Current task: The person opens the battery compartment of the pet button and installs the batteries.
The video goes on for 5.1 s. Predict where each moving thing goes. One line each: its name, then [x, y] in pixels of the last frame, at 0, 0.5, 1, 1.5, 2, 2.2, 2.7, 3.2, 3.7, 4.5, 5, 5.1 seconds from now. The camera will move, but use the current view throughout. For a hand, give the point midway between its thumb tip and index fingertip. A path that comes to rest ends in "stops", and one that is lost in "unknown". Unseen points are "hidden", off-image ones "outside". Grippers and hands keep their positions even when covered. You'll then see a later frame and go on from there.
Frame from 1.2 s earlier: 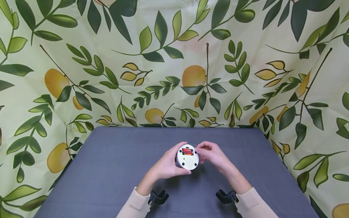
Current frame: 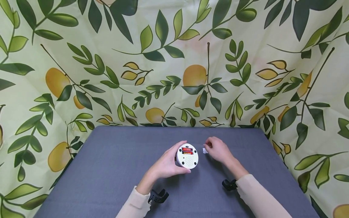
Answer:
small white battery cover: [206, 150] [205, 150] [205, 150] [204, 154] [203, 151] [202, 149] [202, 145] [197, 144] [190, 147] [188, 150] stops
right hand: [207, 147] [206, 150] [206, 152] [205, 153] [203, 151] [203, 149] [202, 144] [198, 143] [191, 146] [188, 151] stops

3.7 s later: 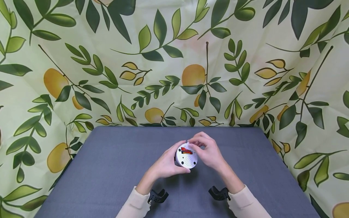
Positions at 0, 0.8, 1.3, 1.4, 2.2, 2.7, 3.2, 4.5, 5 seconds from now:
right hand: [190, 146] [187, 151] [187, 150] [187, 150] [190, 149] [190, 151] [191, 152] [197, 150] [198, 150]

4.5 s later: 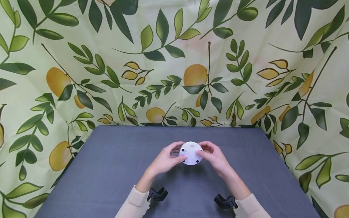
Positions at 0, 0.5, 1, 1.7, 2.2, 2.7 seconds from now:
right hand: [198, 150] [199, 150] [197, 152] [194, 154] stops

